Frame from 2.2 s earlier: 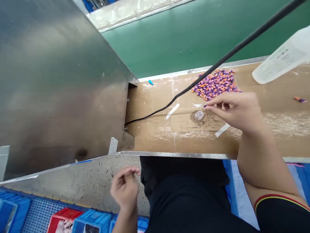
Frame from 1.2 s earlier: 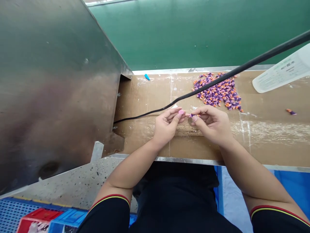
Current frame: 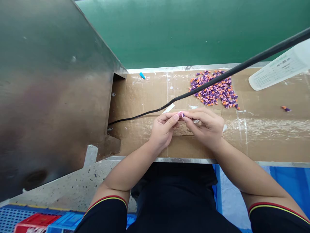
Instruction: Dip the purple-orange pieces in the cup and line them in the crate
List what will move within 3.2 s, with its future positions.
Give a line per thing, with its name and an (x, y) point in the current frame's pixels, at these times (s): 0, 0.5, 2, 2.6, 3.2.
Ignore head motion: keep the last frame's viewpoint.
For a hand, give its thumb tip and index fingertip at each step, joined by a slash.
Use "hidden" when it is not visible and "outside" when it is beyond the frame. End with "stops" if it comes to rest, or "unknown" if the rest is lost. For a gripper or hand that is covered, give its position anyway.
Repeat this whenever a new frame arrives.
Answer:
purple-orange piece: (183, 115) (183, 116) (184, 116) (184, 116) (191, 114)
small pink piece: (180, 115) (181, 115) (182, 115) (182, 115) (187, 113)
left hand: (181, 115)/(180, 115) (182, 118)/(182, 115) (182, 121)/(182, 115) (182, 121)/(183, 115) (184, 125)/(186, 113)
right hand: (184, 116)/(180, 117) (184, 117)/(181, 119) (184, 119)/(183, 118) (184, 119)/(183, 118) (187, 115)/(187, 114)

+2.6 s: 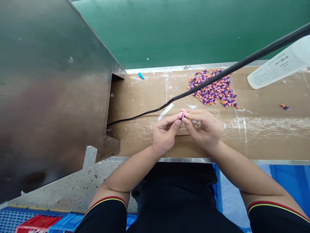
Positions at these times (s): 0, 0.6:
purple-orange piece: (183, 116) (190, 114)

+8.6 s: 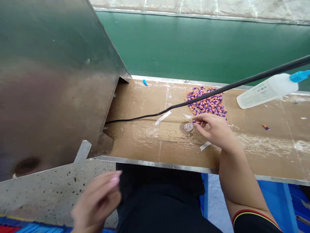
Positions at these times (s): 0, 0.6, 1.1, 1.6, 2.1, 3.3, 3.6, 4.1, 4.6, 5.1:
purple-orange piece: (195, 122) (190, 126) (203, 119) (187, 124) (179, 124) (179, 123) (180, 123) (181, 123) (227, 126) (228, 133)
small pink piece: (116, 178) (177, 124) (177, 122) (176, 122) (176, 122) (178, 123) (179, 123) (179, 122) (224, 126) (224, 132)
left hand: (117, 178)/(118, 176) (181, 122)/(179, 125) (180, 122)/(178, 125) (178, 120)/(178, 124) (176, 121)/(177, 123) (179, 125)/(182, 123) (179, 126)/(182, 122) (179, 127)/(181, 122) (173, 122)/(178, 117) (175, 134)/(181, 131)
right hand: (195, 123)/(192, 124) (193, 125)/(189, 127) (201, 120)/(196, 118) (188, 125)/(185, 124) (180, 126)/(178, 125) (180, 127)/(178, 127) (181, 126)/(178, 126) (181, 126)/(179, 125) (227, 126)/(223, 126) (227, 135)/(228, 129)

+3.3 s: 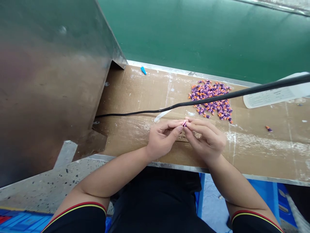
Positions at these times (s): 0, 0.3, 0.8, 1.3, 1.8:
purple-orange piece: (185, 124) (186, 123) (187, 123) (232, 126) (231, 133)
small pink piece: (184, 123) (185, 123) (185, 122) (229, 126) (227, 132)
left hand: (186, 127)/(188, 124) (186, 128)/(188, 123) (186, 128)/(188, 123) (178, 122)/(183, 116) (181, 137)/(186, 133)
right hand: (185, 127)/(184, 128) (186, 126)/(184, 127) (186, 126)/(186, 126) (232, 126)/(228, 126) (229, 135)/(231, 129)

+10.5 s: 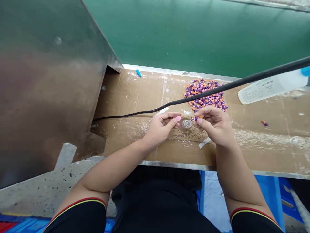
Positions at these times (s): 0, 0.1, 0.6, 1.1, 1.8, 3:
purple-orange piece: (198, 118) (196, 118) (185, 118) (180, 119) stops
left hand: (183, 119)/(182, 116) (181, 119)/(179, 117) (176, 117)/(177, 118) (177, 117)/(177, 116) (179, 119)/(178, 117) (180, 123)/(182, 117)
right hand: (193, 120)/(195, 118) (192, 119)/(193, 119) (187, 119)/(184, 120) (181, 121)/(178, 121) (180, 120)/(177, 120) (181, 121)/(178, 123)

